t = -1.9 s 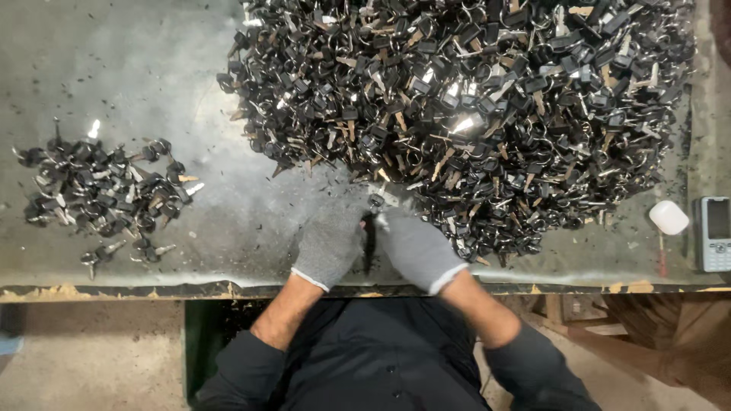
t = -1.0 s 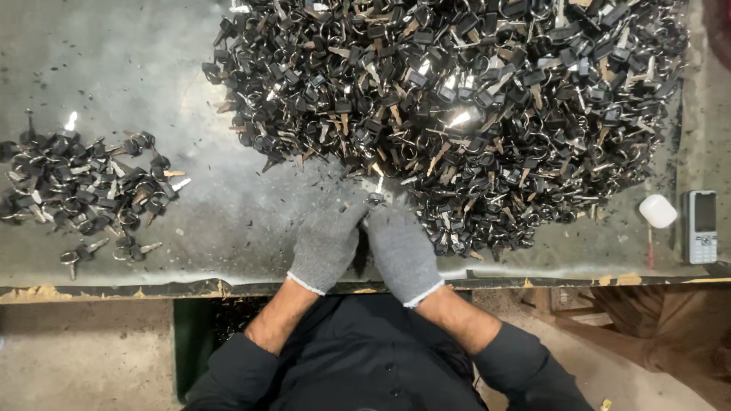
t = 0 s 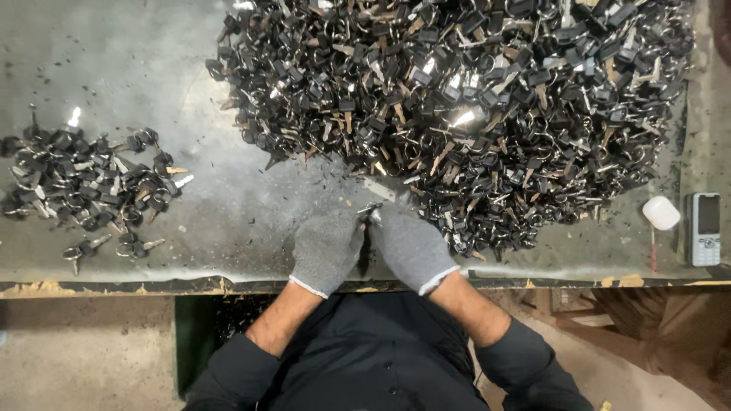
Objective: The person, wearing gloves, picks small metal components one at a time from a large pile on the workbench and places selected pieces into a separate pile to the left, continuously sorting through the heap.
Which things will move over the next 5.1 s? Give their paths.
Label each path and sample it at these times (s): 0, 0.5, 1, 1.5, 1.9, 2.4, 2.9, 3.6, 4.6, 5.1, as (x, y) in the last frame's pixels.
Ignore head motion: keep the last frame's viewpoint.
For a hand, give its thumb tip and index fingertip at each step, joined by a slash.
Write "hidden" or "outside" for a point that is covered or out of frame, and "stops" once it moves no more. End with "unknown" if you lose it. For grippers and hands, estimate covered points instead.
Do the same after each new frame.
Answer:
black-headed keys on a ring: (369, 211) (364, 210) (374, 200) (363, 205) (372, 204) (376, 198) (373, 210) (377, 208) (445, 204) (502, 222)
small metal trimming blade: (376, 217) (394, 211) (392, 213) (389, 215) (379, 217) (380, 222) (380, 227) (380, 222) (455, 210) hidden
left hand: (364, 226)/(349, 226) (365, 221)/(366, 204) (354, 219)/(366, 189) (359, 223)/(361, 196) (360, 226)/(367, 198) (356, 225)/(368, 203) (361, 229)/(354, 220) (362, 236)/(362, 228) (449, 335)/(439, 278) (394, 299)/(383, 234)
right hand: (378, 228)/(389, 220) (394, 246)/(399, 239) (379, 232)/(391, 221) (385, 234)/(398, 218) (383, 229)/(391, 221) (381, 235)/(384, 220) (383, 240)/(392, 218) (375, 240)/(380, 226) (469, 194)/(441, 203) (481, 228)/(470, 228)

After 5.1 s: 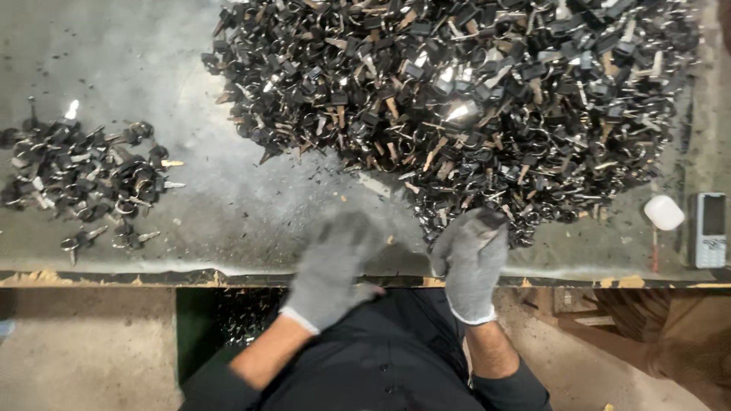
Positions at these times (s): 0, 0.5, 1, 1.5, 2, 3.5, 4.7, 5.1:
black-headed keys on a ring: (489, 219) (396, 227) (373, 245) (365, 220) (360, 208) (362, 231) (357, 214) (378, 221)
small metal trimming blade: hidden hidden hidden (379, 234) hidden (365, 240) (373, 246) (389, 235)
left hand: (380, 296)/(371, 230) (333, 232)/(325, 213) (379, 234)/(377, 219) (361, 233)/(359, 210) (355, 233)/(356, 224) (347, 239)/(360, 217) (348, 238)/(343, 215) (363, 224)/(366, 212)
right hand: (466, 225)/(456, 225) (382, 241)/(397, 218) (379, 285)/(390, 273) (376, 250)/(386, 226) (380, 249)/(384, 233) (367, 241)/(372, 229) (372, 254)/(378, 234) (388, 250)/(397, 226)

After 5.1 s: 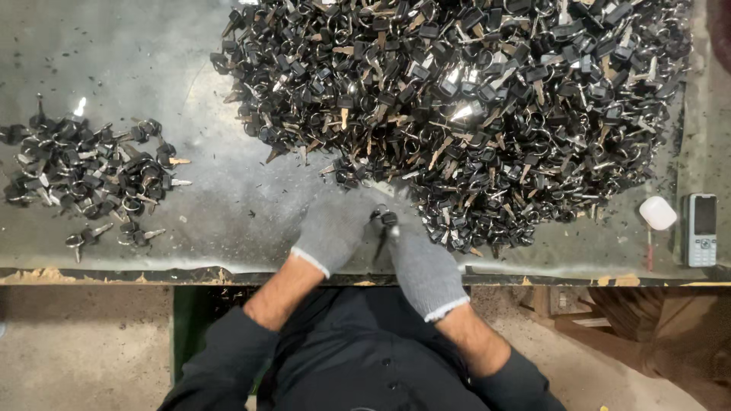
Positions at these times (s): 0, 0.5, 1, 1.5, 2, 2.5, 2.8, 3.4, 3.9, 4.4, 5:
black-headed keys on a ring: (384, 218) (377, 208) (367, 207) (365, 200) (367, 208) (372, 213) (310, 218) hidden hidden hidden hidden
black-headed keys on a ring: (344, 174) (344, 174) (344, 174) (344, 174) (344, 174) (344, 174) (344, 174) (345, 181) (375, 203) (370, 196) (369, 199)
small metal trimming blade: (394, 232) hidden hidden hidden hidden (379, 221) (384, 223) (380, 229) (383, 224) (375, 212) hidden
left hand: (370, 220)/(372, 209) (358, 228)/(367, 204) (358, 226)/(364, 212) (353, 224)/(367, 203) (357, 232)/(360, 211) (360, 230)/(363, 217) (334, 218)/(325, 212) (343, 196)/(338, 175) (374, 224)/(365, 212) (353, 217)/(360, 193) (354, 214)/(360, 200)
right hand: (393, 247)/(402, 223) (384, 234)/(388, 219) (381, 231)/(376, 204) (384, 230)/(382, 194) (384, 230)/(386, 194) (371, 238)/(377, 225) (382, 236)/(390, 218) (381, 245)/(394, 233) (391, 248)/(393, 233) (378, 224)/(385, 200) (384, 219)/(391, 212)

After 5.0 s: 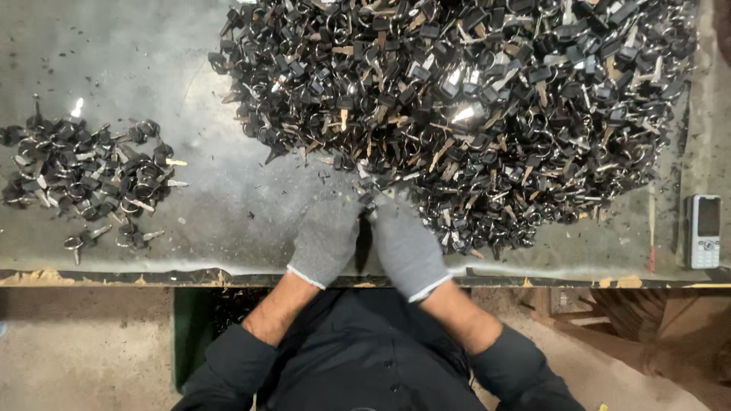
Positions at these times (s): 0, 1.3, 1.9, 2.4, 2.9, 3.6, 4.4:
small metal trimming blade: hidden (382, 225) (376, 220) (390, 224) (384, 227) (373, 215) (371, 214)
left hand: (352, 218)/(359, 203) (357, 229)/(351, 217) (360, 228)/(352, 227) (363, 234)/(346, 232) (353, 222)/(353, 198) (354, 223)/(356, 203) (348, 220)/(353, 198)
right hand: (383, 223)/(390, 215) (388, 239)/(389, 213) (375, 220)/(383, 189) (383, 236)/(393, 209) (382, 238)/(397, 214) (375, 222)/(382, 201) (364, 235)/(370, 225)

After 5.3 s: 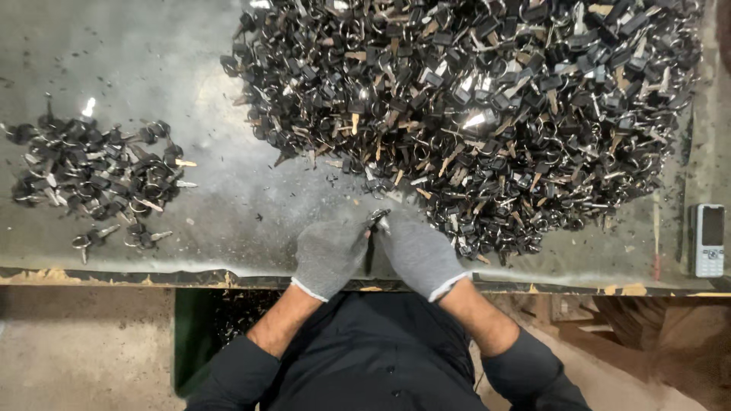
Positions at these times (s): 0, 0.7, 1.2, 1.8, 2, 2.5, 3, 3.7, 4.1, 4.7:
black-headed keys on a ring: (376, 219) (244, 179) stops
black-headed keys on a ring: (376, 183) (379, 211) (388, 212) (373, 212) (374, 209) (378, 203) (379, 206) (384, 202) (377, 206) (378, 216)
black-headed keys on a ring: hidden (327, 192) (305, 165) stops
small metal trimming blade: (384, 225) (395, 231) (394, 228) (387, 220) (382, 219) hidden hidden (395, 210) (391, 213) hidden
left hand: (362, 232)/(362, 214) (375, 229)/(375, 207) (371, 228)/(375, 213) (371, 222)/(363, 215) (369, 222)/(369, 211) (369, 222)/(367, 218) (369, 224)/(373, 214) (368, 226)/(374, 197) (365, 228)/(374, 207) (366, 235)/(365, 231)
right hand: (384, 234)/(394, 221) (394, 244)/(406, 216) (392, 243)/(401, 212) (383, 233)/(393, 213) (390, 231)/(397, 218) (399, 227)/(401, 220) (397, 230)/(404, 211) (393, 230)/(402, 229) (380, 228)/(386, 208) (391, 242)/(397, 226)

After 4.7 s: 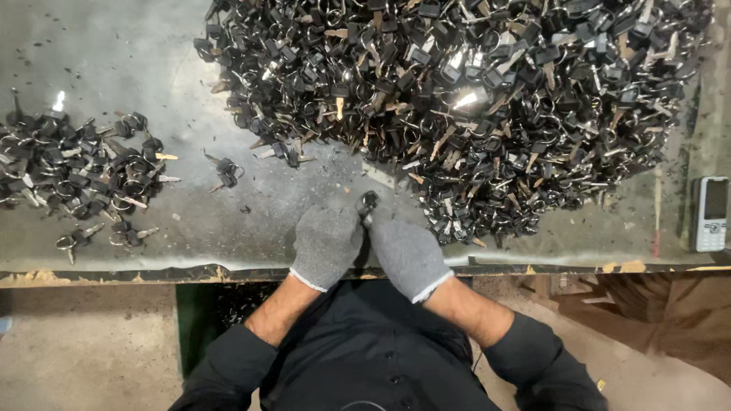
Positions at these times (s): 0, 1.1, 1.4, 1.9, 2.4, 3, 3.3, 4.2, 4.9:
black-headed keys on a ring: (368, 203) (380, 207) (365, 199) (364, 188) (363, 193) (367, 186) (374, 202) (166, 153) hidden
black-headed keys on a ring: (284, 153) (284, 153) (284, 153) (284, 153) (284, 153) (284, 153) (284, 153) (284, 153) (379, 216)
small metal trimming blade: hidden (377, 221) (382, 213) (371, 205) (369, 206) (365, 204) (380, 215) (374, 215) hidden
left hand: (356, 223)/(354, 219) (373, 216)/(369, 203) (358, 211)/(352, 188) (352, 210)/(353, 195) (351, 208)/(354, 199) (347, 216)/(356, 197) (357, 218)/(348, 216) (187, 168)/(188, 169) (368, 221)/(365, 197)
right hand: (381, 229)/(387, 213) (386, 240)/(393, 232) (378, 226)/(389, 201) (376, 219)/(388, 210) (374, 214)/(374, 186) (367, 216)/(371, 206) (381, 227)/(391, 205) (372, 228)/(386, 209) (373, 262)/(377, 244)

